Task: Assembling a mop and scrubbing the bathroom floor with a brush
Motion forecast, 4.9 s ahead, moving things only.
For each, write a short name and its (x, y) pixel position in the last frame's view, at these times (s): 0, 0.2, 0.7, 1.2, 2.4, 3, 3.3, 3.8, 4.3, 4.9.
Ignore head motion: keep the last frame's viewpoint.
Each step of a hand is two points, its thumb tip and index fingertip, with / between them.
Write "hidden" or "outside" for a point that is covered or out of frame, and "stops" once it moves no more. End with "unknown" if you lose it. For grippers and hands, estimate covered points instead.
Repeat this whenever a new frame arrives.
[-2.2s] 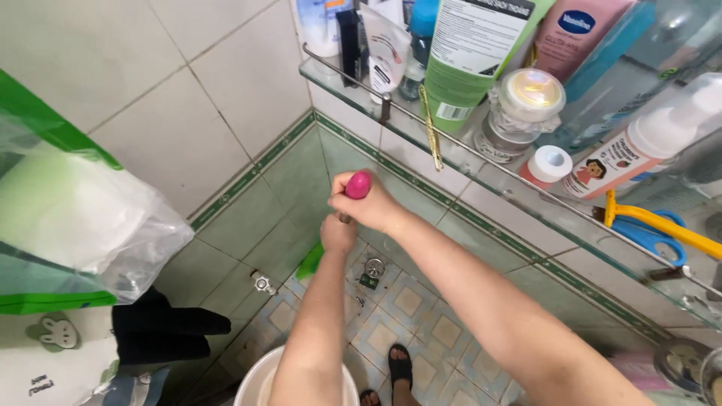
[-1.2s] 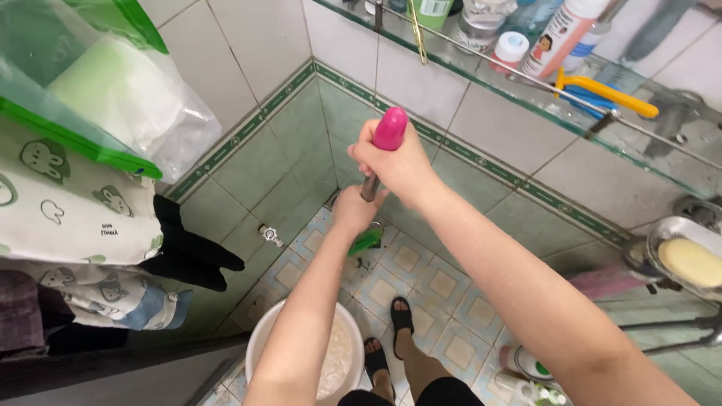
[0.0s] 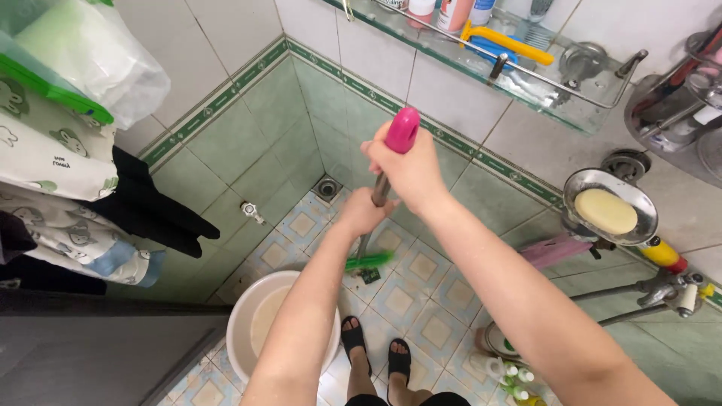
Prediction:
long-handled floor brush with pink grip and green head: (380, 192) (373, 191) (379, 199) (367, 207) (388, 175) (372, 175) (374, 180) (362, 179) (338, 164) (367, 179)
left hand: (392, 202)/(378, 216) (386, 198)/(376, 208) (393, 207)/(377, 220) (379, 213)/(371, 219) (397, 185)/(390, 191) (375, 186)/(372, 191) (378, 191)/(376, 199) (370, 184)/(365, 196) (351, 171)/(344, 173) (381, 187)/(373, 194)
right hand: (368, 151)/(373, 159) (363, 161)/(364, 167) (372, 160)/(373, 167) (357, 187)/(360, 194) (389, 148)/(396, 155) (374, 137)/(381, 146) (371, 141)/(376, 151) (353, 152)/(355, 158) (326, 140)/(330, 147) (349, 150)/(355, 159)

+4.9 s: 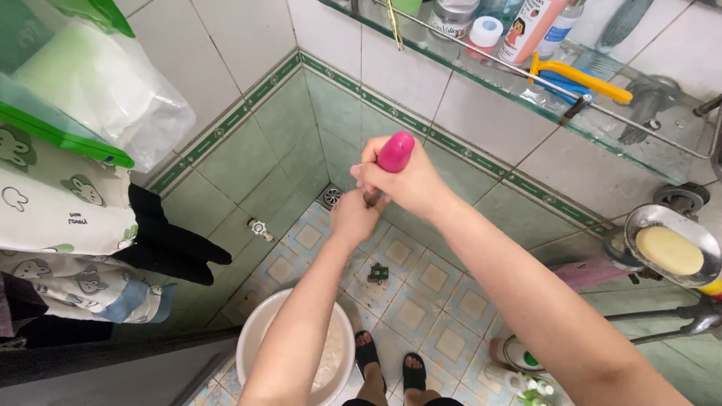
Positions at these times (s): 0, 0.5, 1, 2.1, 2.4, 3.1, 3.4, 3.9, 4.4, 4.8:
long-handled floor brush with pink grip and green head: (371, 197) (377, 206) (422, 242) (451, 393) outside outside outside outside outside hidden
left hand: (384, 201)/(376, 208) (385, 210)/(385, 214) (436, 241)/(421, 248) (456, 350)/(445, 351) (458, 374)/(448, 391) outside outside outside outside outside
right hand: (356, 173)/(362, 183) (366, 185)/(374, 194) (407, 225)/(413, 232) outside outside outside outside outside unknown

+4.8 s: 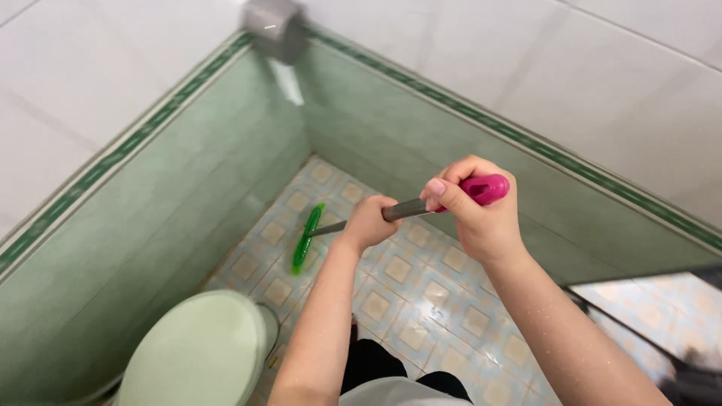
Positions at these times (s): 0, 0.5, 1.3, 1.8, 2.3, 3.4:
long-handled floor brush with pink grip and green head: (397, 211) (296, 191) (325, 137) (285, 152) (365, 123) (335, 109)
left hand: (391, 222)/(394, 226) (307, 203)/(304, 202) (349, 152)/(338, 163) (305, 170)/(304, 170) (385, 136)/(383, 151) (353, 130)/(348, 143)
right hand: (431, 179)/(446, 194) (298, 166)/(313, 174) (288, 88)/(299, 96) (273, 119)/(281, 129) (335, 76)/(346, 88) (303, 44)/(319, 56)

